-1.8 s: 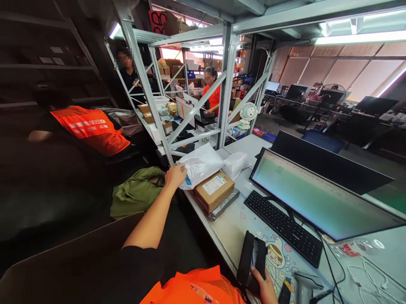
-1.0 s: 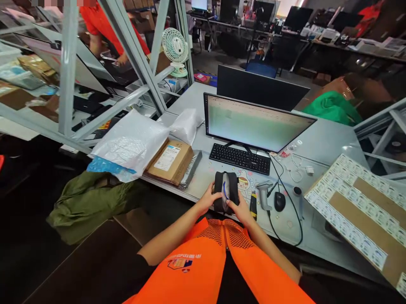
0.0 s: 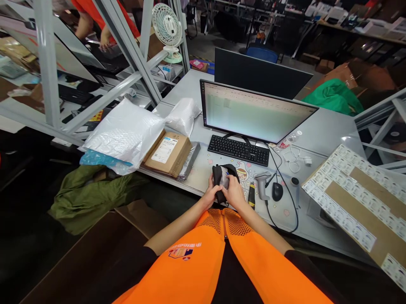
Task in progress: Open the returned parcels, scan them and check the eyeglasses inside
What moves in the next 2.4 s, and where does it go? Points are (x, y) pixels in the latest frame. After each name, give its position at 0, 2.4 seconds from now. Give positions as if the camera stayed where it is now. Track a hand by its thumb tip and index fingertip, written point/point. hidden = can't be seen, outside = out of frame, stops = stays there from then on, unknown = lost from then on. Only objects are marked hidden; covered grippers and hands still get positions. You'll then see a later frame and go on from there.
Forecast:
black glasses case: (222, 181) (211, 176)

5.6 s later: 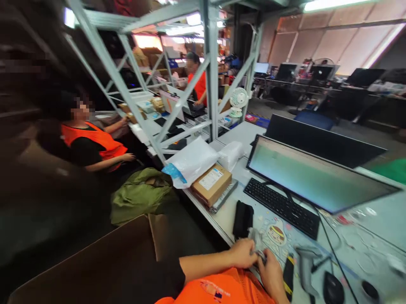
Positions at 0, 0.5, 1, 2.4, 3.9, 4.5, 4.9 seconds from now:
grey drawstring pouch: (257, 244) (258, 251) (262, 245) (287, 261) (283, 269) (282, 263) (286, 265)
left hand: (256, 260)/(253, 256) (245, 252)/(247, 249) (247, 244)/(249, 240) (289, 261)/(285, 252) (278, 258)/(279, 254) (276, 260)/(283, 256) (279, 262)/(286, 257)
right hand: (259, 256)/(261, 259) (272, 269)/(270, 267) (279, 261)/(276, 256) (292, 264)/(289, 256) (288, 269)/(278, 259) (287, 264)/(283, 261) (291, 265)/(289, 263)

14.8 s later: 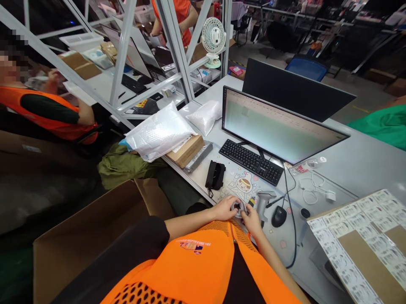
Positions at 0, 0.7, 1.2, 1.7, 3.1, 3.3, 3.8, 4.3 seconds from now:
white bubble mailer with blue edge: (159, 133) (160, 136) (163, 101) (211, 109) (212, 118) stops
grey drawstring pouch: (239, 209) (236, 191) (225, 188) (218, 188) (224, 184) (226, 189) (234, 196) (231, 201)
left hand: (236, 210)/(241, 205) (152, 130)/(152, 123) (155, 86)/(160, 93) (213, 104)/(211, 104) (201, 169)/(204, 169) (222, 184)/(223, 180) (225, 194)/(231, 190) (230, 195)/(236, 192)
right hand: (242, 210)/(240, 208) (240, 192)/(240, 193) (227, 189)/(229, 193) (220, 189)/(221, 192) (229, 183)/(229, 185) (231, 187)/(230, 190) (238, 198)/(239, 194) (236, 202)/(230, 200)

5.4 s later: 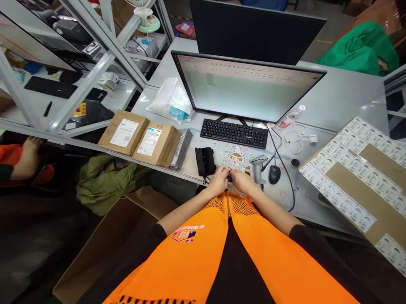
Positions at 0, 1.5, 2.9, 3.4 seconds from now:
grey drawstring pouch: (229, 180) (236, 172) (243, 163) (312, 201)
red-framed eyeglasses: hidden (255, 161) (306, 211) (328, 248)
left hand: (224, 179)/(232, 169) (236, 180)/(227, 160) (245, 178)/(242, 176) (312, 219)/(303, 220)
right hand: (234, 178)/(229, 175) (253, 165)/(253, 165) (301, 189)/(294, 192) (312, 222)/(308, 224)

